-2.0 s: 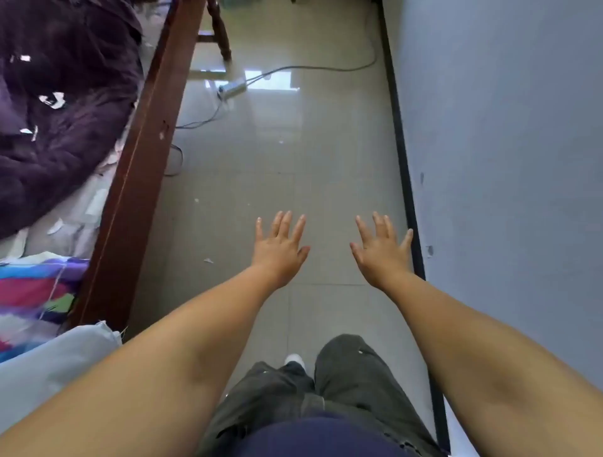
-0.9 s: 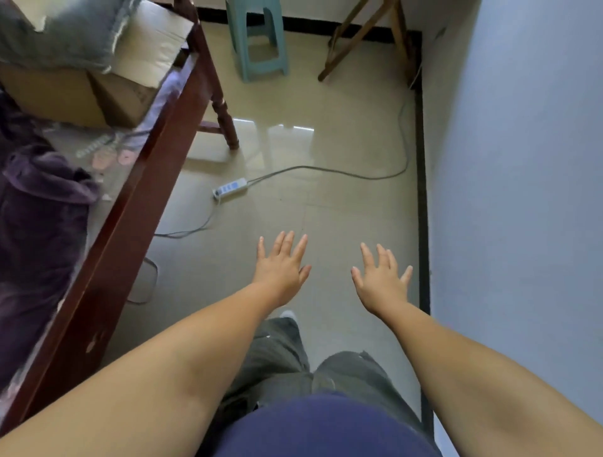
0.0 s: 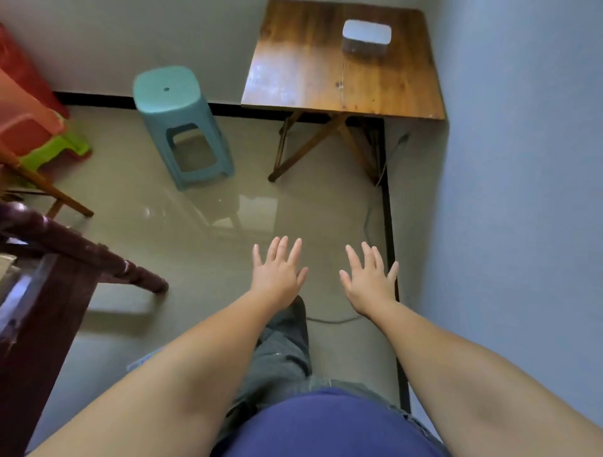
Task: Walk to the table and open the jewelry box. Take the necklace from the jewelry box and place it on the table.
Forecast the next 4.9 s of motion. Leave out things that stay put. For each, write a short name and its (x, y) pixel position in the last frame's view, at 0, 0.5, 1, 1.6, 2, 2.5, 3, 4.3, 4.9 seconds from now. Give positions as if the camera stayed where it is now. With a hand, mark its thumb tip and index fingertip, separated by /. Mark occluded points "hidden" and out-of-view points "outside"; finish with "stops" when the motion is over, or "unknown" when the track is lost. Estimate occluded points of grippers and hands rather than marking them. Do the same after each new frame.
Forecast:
silver necklace with square pendant: hidden hidden hidden hidden (355, 0) (355, 0) hidden (316, 16) (290, 55)
left hand: (305, 264)/(296, 236) (321, 126)/(317, 110) (341, 53)/(335, 48) (346, 25)/(351, 32) (345, 41)/(345, 38) (339, 46)/(336, 42) (336, 44)/(335, 41) (304, 22)/(301, 23) (298, 51)/(295, 52)
right hand: (344, 269)/(350, 246) (362, 129)/(368, 117) (368, 54)/(375, 44) (366, 55)/(362, 41) (377, 4)/(379, 1) (379, 13)/(381, 6) (348, 48)/(343, 47) (329, 27)/(328, 20) (294, 72)/(291, 74)

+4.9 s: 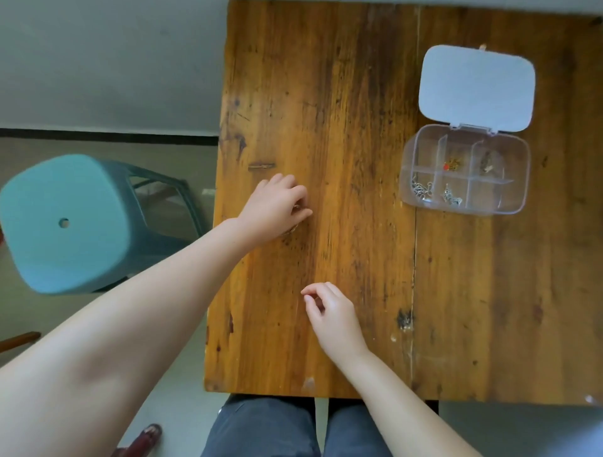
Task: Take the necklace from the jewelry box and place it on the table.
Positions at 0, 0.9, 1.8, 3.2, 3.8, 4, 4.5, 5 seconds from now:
silver necklace with square pendant: (293, 236) (280, 240) (313, 245) stops
gold necklace with red pendant: (451, 165) (451, 165) hidden (351, 274) (382, 227) stops
thin necklace with flower pendant: (487, 162) (487, 162) (487, 162) (487, 162) (493, 163) (495, 163) (490, 195) (378, 274)
left hand: (310, 208)/(302, 201) (270, 259)/(265, 261) (416, 197)/(411, 192) (355, 233)/(345, 222) (427, 198)/(416, 195) (426, 200)/(413, 195) (460, 184)/(434, 211) (394, 232)/(377, 228)
right hand: (307, 294)/(299, 291) (288, 199)/(293, 197) (453, 160)/(440, 158) (342, 314)/(337, 329) (490, 163)/(489, 164) (494, 157)/(486, 153) (510, 215)/(501, 207) (373, 311)/(374, 309)

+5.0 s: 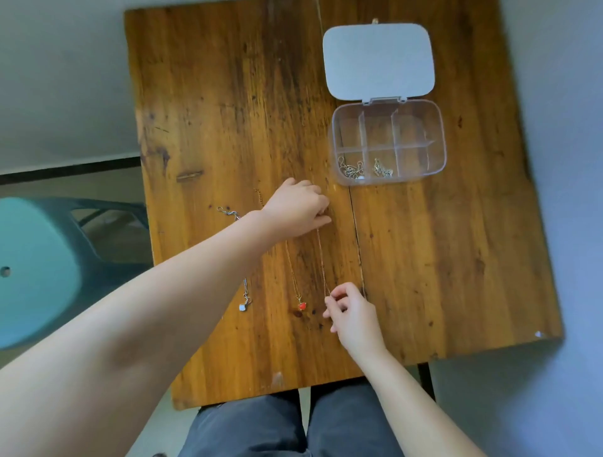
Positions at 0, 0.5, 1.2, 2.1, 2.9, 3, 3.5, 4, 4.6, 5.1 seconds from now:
silver necklace with square pendant: (246, 285) (246, 285) (246, 285) (246, 285) (246, 285) (246, 285) (246, 285) (246, 285) (246, 285) (234, 271)
thin necklace with flower pendant: (321, 259) (318, 233) stops
silver necklace with round pendant: (351, 170) (353, 173) (389, 171) (382, 248) stops
silver necklace with small openwork pendant: (382, 169) (382, 169) (382, 169) (382, 169) (395, 167) (415, 143) (442, 158) (453, 252) (441, 246) (441, 246)
left hand: (331, 215)/(315, 214) (346, 186)/(342, 167) (376, 177)/(373, 188) (366, 202)/(363, 188) (359, 179)/(350, 169) (381, 172)/(377, 140) (428, 101)/(454, 108) (437, 196)/(434, 211) (341, 242)/(340, 246) (249, 304)/(239, 300)
right hand: (327, 295)/(328, 293) (370, 166)/(353, 165) (404, 167)/(394, 165) (401, 262)/(402, 254) (384, 149)/(384, 153) (408, 129)/(409, 135) (445, 174)/(411, 185) (457, 291)/(451, 290) (450, 252)/(433, 256) (255, 280)/(248, 285)

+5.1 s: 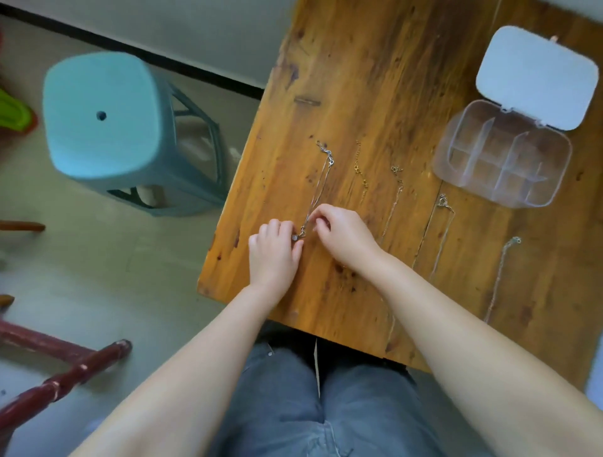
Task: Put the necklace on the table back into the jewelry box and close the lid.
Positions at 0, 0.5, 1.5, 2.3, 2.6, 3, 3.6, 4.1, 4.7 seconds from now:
silver necklace with square pendant: (316, 196) (317, 201) (462, 132) stops
gold necklace with red pendant: (361, 187) (361, 187) (361, 187) (347, 199) (444, 146) (496, 138) (495, 146) stops
silver necklace with round pendant: (444, 240) (444, 240) (444, 240) (444, 240) (444, 240) (444, 240) (436, 251) (501, 204) (463, 165)
left hand: (301, 238)/(292, 231) (294, 203)/(290, 207) (386, 193)/(380, 192) (324, 197)/(325, 199) (406, 146)/(407, 153) (501, 137)/(490, 135) (427, 296)/(423, 275) (449, 226)/(452, 231) (461, 160)/(453, 157)
right hand: (322, 218)/(311, 220) (333, 208)/(339, 212) (439, 170)/(426, 170) (361, 223)/(363, 229) (510, 145)/(504, 148) (520, 126)/(514, 125) (441, 211)/(442, 211) (543, 174)/(555, 176) (518, 151)/(516, 146)

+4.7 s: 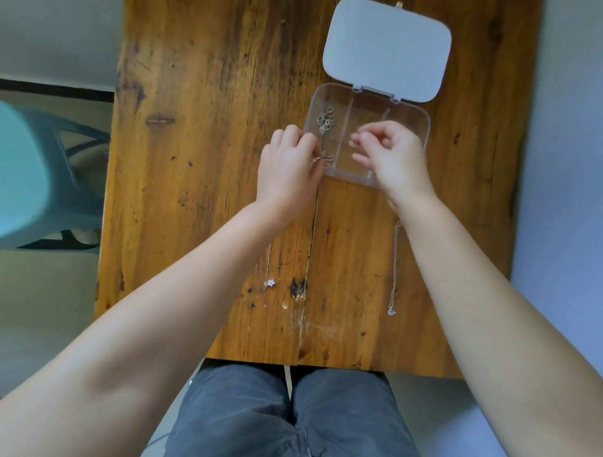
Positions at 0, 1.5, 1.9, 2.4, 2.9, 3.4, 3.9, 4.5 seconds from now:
clear jewelry box with white lid: (367, 130) (367, 130) (367, 130) (367, 130) (367, 130) (367, 130) (356, 134) (359, 155)
thin necklace with flower pendant: (269, 256) (269, 256) (268, 232) (270, 245) (469, 263) (463, 271) stops
silver necklace with small openwork pendant: (395, 266) (359, 160) (351, 168) (351, 168) (351, 168) (351, 168) (351, 168) hidden
left hand: (315, 155)/(309, 154) (354, 151)/(352, 151) (266, 176)/(275, 157) (276, 176)/(274, 175) (483, 194)/(486, 198) (467, 187)/(477, 191) (323, 49)/(302, 42) (298, 136)/(313, 111)
right hand: (364, 135)/(358, 132) (370, 151)/(364, 145) (294, 273)/(290, 262) (278, 280)/(279, 277) (441, 307)/(440, 305) (503, 295)/(487, 285) (433, 69)/(439, 63) (424, 140)/(413, 119)

